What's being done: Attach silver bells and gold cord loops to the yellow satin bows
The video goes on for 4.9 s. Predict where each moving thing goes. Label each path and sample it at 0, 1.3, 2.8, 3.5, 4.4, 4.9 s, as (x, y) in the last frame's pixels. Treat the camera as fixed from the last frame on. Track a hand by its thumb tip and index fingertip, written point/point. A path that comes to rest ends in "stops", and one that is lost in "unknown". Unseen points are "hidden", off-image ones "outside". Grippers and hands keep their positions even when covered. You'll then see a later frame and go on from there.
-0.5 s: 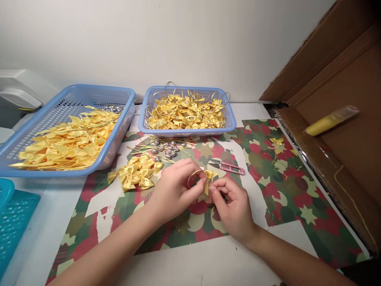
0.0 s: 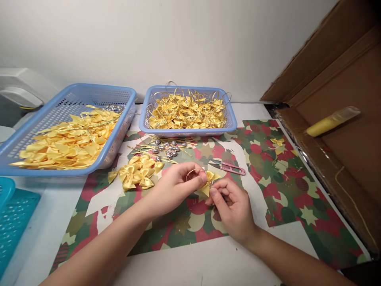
yellow satin bow with bell and gold cord: (209, 181) (209, 181) (209, 184) (208, 185) (201, 198) (202, 195)
left hand: (208, 175)/(203, 183) (211, 186)/(203, 180) (209, 187)/(207, 183) (202, 186)/(201, 190) (201, 190)/(196, 198) (201, 185)/(192, 196)
right hand: (211, 189)/(211, 196) (212, 187)/(213, 197) (212, 189)/(213, 198) (211, 192)/(212, 200) (207, 198)/(208, 205) (209, 199)/(210, 204)

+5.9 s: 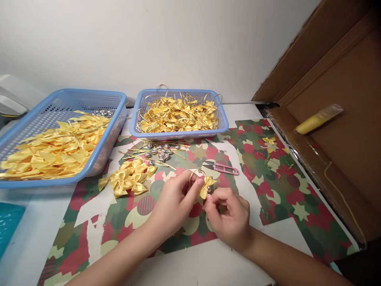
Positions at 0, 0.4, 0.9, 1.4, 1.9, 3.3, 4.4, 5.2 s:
yellow satin bow with bell and gold cord: (207, 186) (208, 187) (210, 185) (211, 185) (213, 189) (203, 194) (209, 183) (209, 178)
left hand: (204, 179)/(197, 195) (205, 180)/(196, 196) (204, 180)/(198, 196) (207, 183)/(205, 190) (209, 186)/(207, 190) (200, 187)/(195, 197) (206, 185)/(203, 193) (208, 185)/(203, 192)
right hand: (211, 198)/(212, 207) (212, 199)/(208, 212) (210, 196)/(205, 207) (212, 197)/(209, 207) (214, 198)/(215, 209) (212, 204)/(214, 214) (214, 194)/(216, 202) (210, 186)/(209, 194)

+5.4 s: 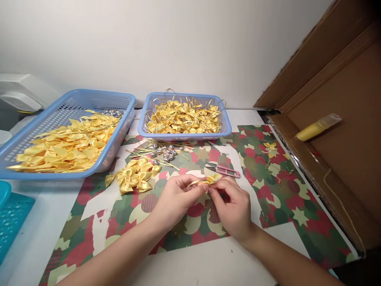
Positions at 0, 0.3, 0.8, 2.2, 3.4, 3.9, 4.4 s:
yellow satin bow with bell and gold cord: (211, 180) (207, 181) (207, 185) (205, 189) (205, 190) (205, 187) (205, 186)
left hand: (210, 184)/(206, 190) (197, 182)/(199, 185) (200, 186)/(201, 190) (201, 188)/(205, 190) (199, 189)/(200, 194) (195, 187)/(196, 193) (198, 187)/(198, 195)
right hand: (211, 186)/(210, 194) (227, 184)/(221, 179) (211, 186)/(208, 187) (213, 186)/(209, 191) (213, 187)/(210, 194) (211, 186)/(213, 187) (208, 186)/(206, 190)

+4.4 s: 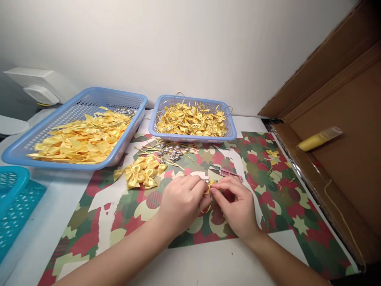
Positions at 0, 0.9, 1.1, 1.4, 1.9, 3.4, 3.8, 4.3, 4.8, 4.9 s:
yellow satin bow with bell and gold cord: (210, 187) (212, 192) (215, 191) (216, 195) (216, 198) (212, 189) (209, 186) (215, 192) (215, 197) (213, 194)
left hand: (204, 187)/(203, 195) (206, 195)/(206, 199) (206, 197)/(207, 199) (207, 201)/(207, 201) (206, 202)/(206, 205) (211, 170)/(205, 188) (213, 179)/(214, 173) (217, 189)/(218, 186) (216, 188)/(217, 195) (214, 186)/(215, 191)
right hand: (213, 187)/(211, 190) (217, 185)/(218, 194) (227, 178)/(226, 185) (234, 173)/(230, 179) (252, 164)/(251, 170) (228, 182)/(225, 189) (222, 181)/(218, 188) (224, 181)/(221, 186) (216, 187)/(216, 183) (216, 187)/(215, 186)

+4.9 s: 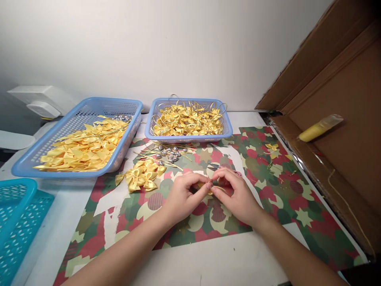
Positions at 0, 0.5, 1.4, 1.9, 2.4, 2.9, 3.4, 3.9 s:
left hand: (212, 184)/(213, 189) (208, 182)/(210, 186) (208, 186)/(209, 192) (208, 183)/(209, 192) (207, 181)/(209, 182) (205, 181)/(202, 186) (201, 183)/(202, 188) (200, 184)/(201, 188)

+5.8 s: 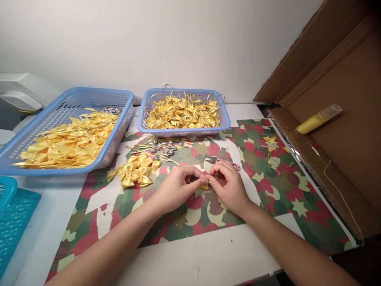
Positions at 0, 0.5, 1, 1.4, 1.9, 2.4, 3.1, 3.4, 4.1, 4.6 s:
left hand: (208, 178)/(208, 185) (206, 177)/(205, 183) (205, 177)/(207, 185) (205, 181)/(213, 185) (209, 184)/(209, 191) (204, 183)/(204, 185) (204, 186)/(205, 187) (204, 188)/(205, 189) (203, 191)/(204, 188) (199, 179)/(206, 178)
right hand: (210, 174)/(211, 179) (206, 180)/(208, 180) (208, 180)/(209, 184) (210, 182)/(211, 187) (211, 183)/(212, 188) (218, 179)/(222, 184) (221, 180)/(224, 184) (219, 188)/(223, 191) (223, 190)/(227, 193) (215, 186)/(217, 190)

